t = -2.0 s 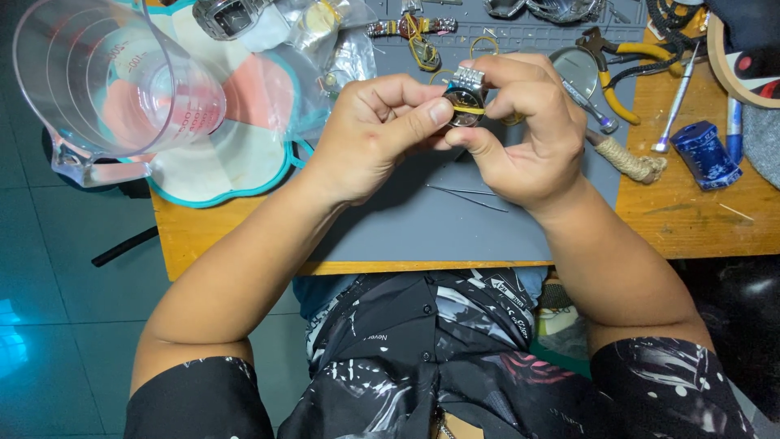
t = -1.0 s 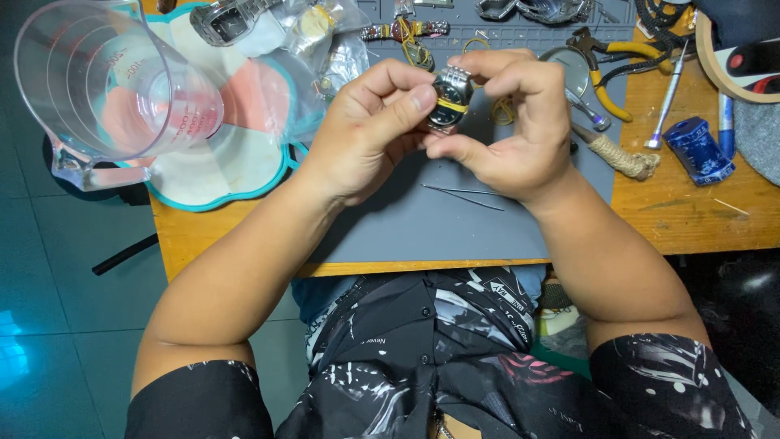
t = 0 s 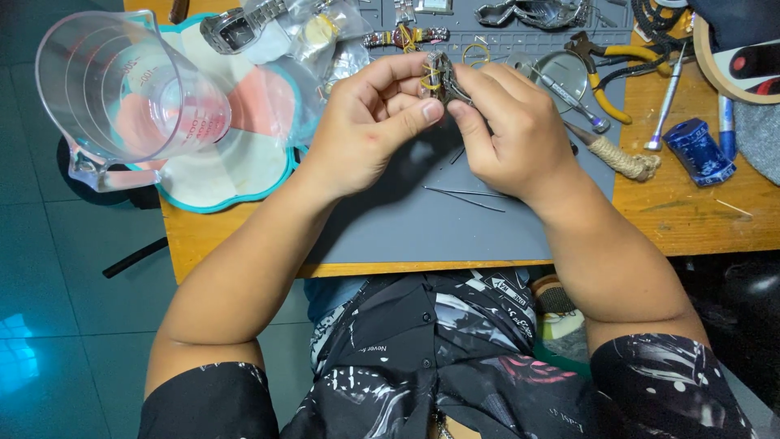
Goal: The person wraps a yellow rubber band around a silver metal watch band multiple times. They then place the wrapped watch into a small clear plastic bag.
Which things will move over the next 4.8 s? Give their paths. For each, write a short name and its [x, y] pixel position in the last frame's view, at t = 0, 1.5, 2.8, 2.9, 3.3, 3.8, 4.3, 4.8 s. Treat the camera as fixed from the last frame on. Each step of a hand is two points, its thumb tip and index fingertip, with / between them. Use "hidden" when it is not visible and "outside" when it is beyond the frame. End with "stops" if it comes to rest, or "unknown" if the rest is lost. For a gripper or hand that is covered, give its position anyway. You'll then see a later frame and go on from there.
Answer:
silver metal watch: [440, 80] [434, 99] [418, 80] [416, 86] [431, 109] [396, 51] [420, 72] [427, 80]
left hand: [433, 112]/[432, 62] [433, 112]/[433, 105] [428, 104]/[438, 58] [426, 104]/[432, 56] [429, 133]/[430, 31] [396, 65]/[395, 34] [409, 86]/[416, 51] [419, 94]/[426, 54]
right hand: [458, 102]/[448, 75] [451, 94]/[480, 58] [420, 128]/[425, 102] [452, 108]/[440, 104] [436, 112]/[438, 89] [497, 54]/[487, 34] [454, 97]/[477, 85] [474, 73]/[476, 77]

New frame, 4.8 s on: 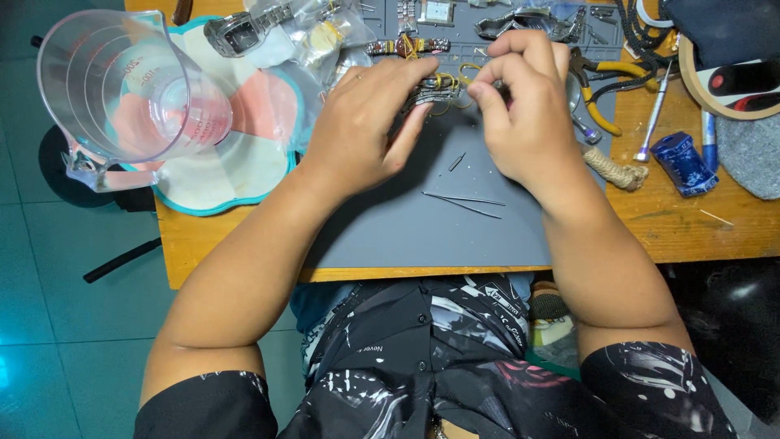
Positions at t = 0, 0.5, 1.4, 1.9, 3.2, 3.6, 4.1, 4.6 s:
silver metal watch: [435, 90] [446, 114] [446, 122] [449, 125] [436, 100] [429, 87] [433, 91] [415, 64]
yellow rubber band: [470, 73] [474, 75] [458, 102] [465, 94] [480, 98] [463, 71] [439, 125] [433, 103]
left hand: [426, 104]/[435, 66] [441, 130]/[455, 90] [442, 138]/[450, 105] [441, 141]/[455, 71] [433, 113]/[439, 85] [426, 103]/[428, 70] [429, 104]/[433, 68] [413, 81]/[415, 44]
right hand: [478, 85]/[480, 88] [485, 69]/[489, 60] [482, 91]/[481, 82] [490, 90]/[489, 78] [539, 103]/[543, 74] [501, 141]/[468, 80] [450, 181]/[451, 174] [438, 163]/[483, 171]

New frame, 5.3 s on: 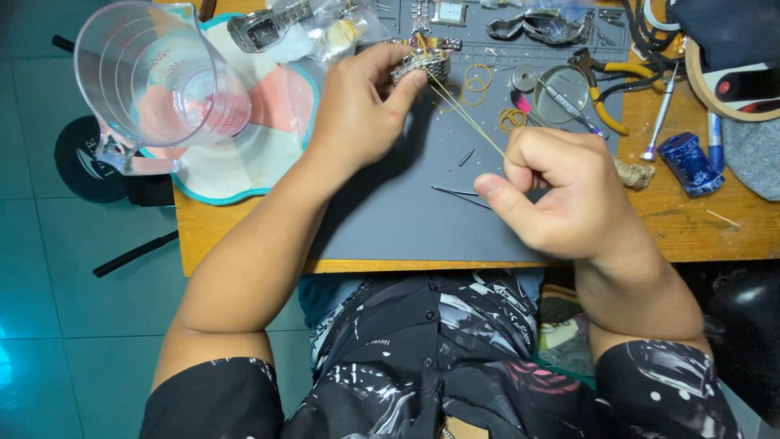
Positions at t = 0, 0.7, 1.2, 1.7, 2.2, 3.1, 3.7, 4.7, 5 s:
silver metal watch: [422, 66] [432, 86] [433, 78] [449, 159] [469, 170] [461, 187] [462, 176] [432, 72] [425, 69]
yellow rubber band: [469, 118] [427, 154] [454, 152] [477, 165] [463, 166] [466, 171] [480, 180] [439, 91] [427, 89]
left hand: [418, 77]/[422, 61] [431, 95]/[424, 85] [429, 92]/[426, 70] [445, 163]/[432, 166] [452, 173]/[461, 173] [447, 195]/[471, 182] [447, 179]/[467, 167] [426, 85]/[425, 62] [423, 85]/[419, 60]
right hand: [481, 176]/[536, 192] [427, 266]/[450, 239] [485, 235]/[492, 199] [537, 167]/[573, 224] [471, 262]/[451, 202] [552, 164]/[541, 191] [588, 225]/[484, 145] [439, 142]/[430, 119] [422, 157]/[426, 137]

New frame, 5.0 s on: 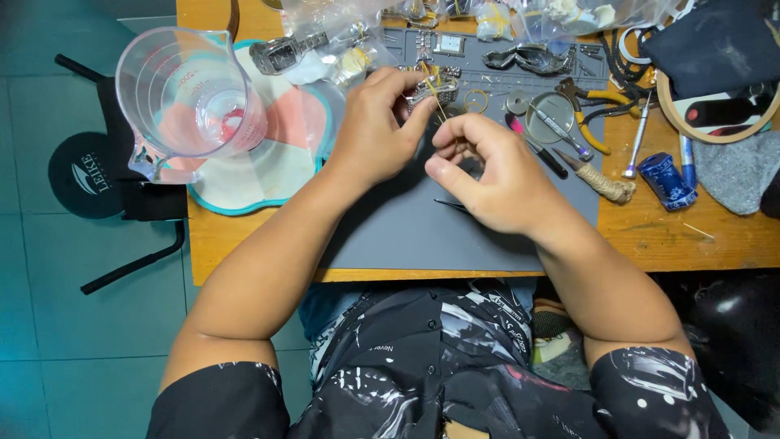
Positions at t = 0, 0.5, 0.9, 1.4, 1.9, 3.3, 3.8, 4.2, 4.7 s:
silver metal watch: [434, 88] [425, 151] [461, 190] [470, 211] [477, 191] [467, 165] [473, 159] [473, 156] [461, 167]
yellow rubber band: [439, 104] [450, 159] [460, 203] [463, 209] [471, 189] [456, 175] [464, 166] [463, 163] [458, 178]
left hand: [432, 101]/[429, 80] [427, 168]/[419, 170] [454, 197]/[444, 200] [446, 213]/[452, 212] [454, 199]/[471, 196] [460, 161]/[458, 162] [463, 170]/[453, 169] [469, 162]/[453, 165] [462, 172]/[437, 170]
right hand: [433, 165]/[437, 147] [435, 187]/[454, 175] [483, 206]/[487, 212] [466, 280]/[476, 233] [451, 258]/[474, 212] [435, 226]/[472, 191] [449, 230]/[480, 197] [452, 224]/[479, 193] [454, 233]/[484, 203]

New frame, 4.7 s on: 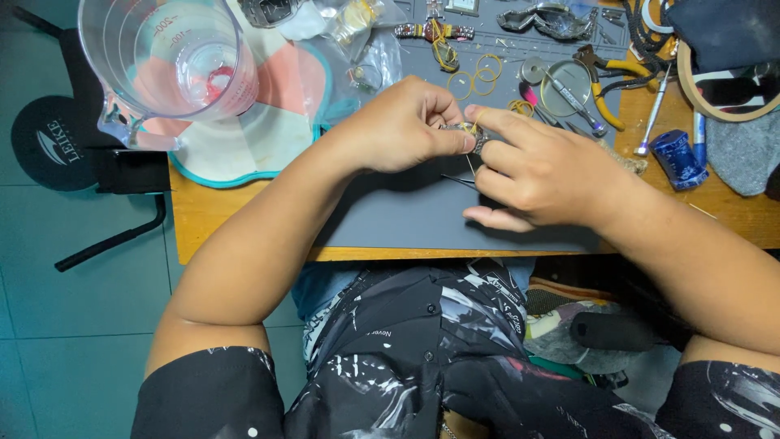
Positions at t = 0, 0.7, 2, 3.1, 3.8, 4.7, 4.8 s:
silver metal watch: [473, 138] [483, 163] [486, 93] [476, 93] [473, 90] [461, 49] [462, 51]
yellow rubber band: [470, 149] [488, 151] [490, 90] [465, 94] [463, 93] [466, 45] [467, 47]
left hand: [473, 143]/[447, 141] [476, 168]/[490, 165] [482, 106]/[486, 73] [471, 110]/[479, 75] [468, 107]/[478, 68] [447, 50]/[458, 34] [445, 47]/[461, 38]
right hand: [464, 209]/[498, 177] [491, 209]/[497, 170] [492, 102]/[496, 71] [485, 104]/[489, 86] [488, 103]/[487, 87] [489, 80]/[488, 62] [484, 80]/[481, 66]

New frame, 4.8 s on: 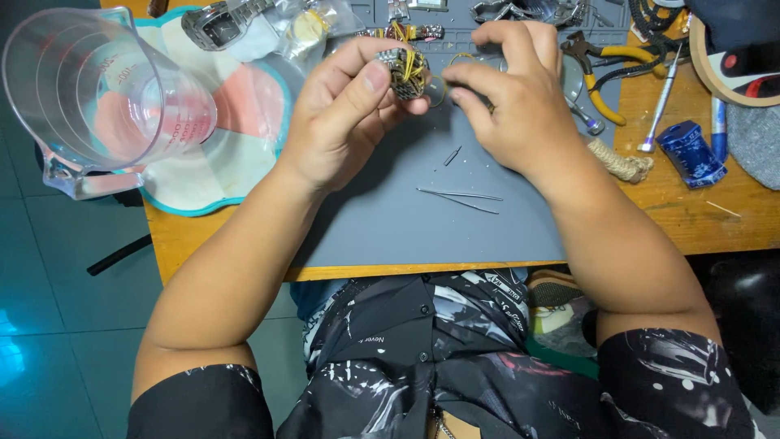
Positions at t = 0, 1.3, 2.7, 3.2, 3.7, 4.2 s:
silver metal watch: [405, 72] [441, 116] [440, 114] [452, 123] [451, 118] [444, 119]
yellow rubber band: [409, 67] [443, 104] [424, 112] [435, 117] [434, 114] [428, 115]
yellow rubber band: [462, 65] [460, 72] [452, 121] [459, 134] [456, 131] [459, 120]
left hand: [380, 72]/[406, 55] [448, 146]/[443, 66] [447, 138]/[442, 94] [431, 131]/[454, 100] [431, 128]/[451, 93] [443, 137]/[449, 105]
right hand: [452, 88]/[446, 73] [481, 66]/[480, 71] [429, 194]/[449, 170] [434, 182]/[456, 166] [429, 174]/[442, 159] [426, 163]/[437, 135]

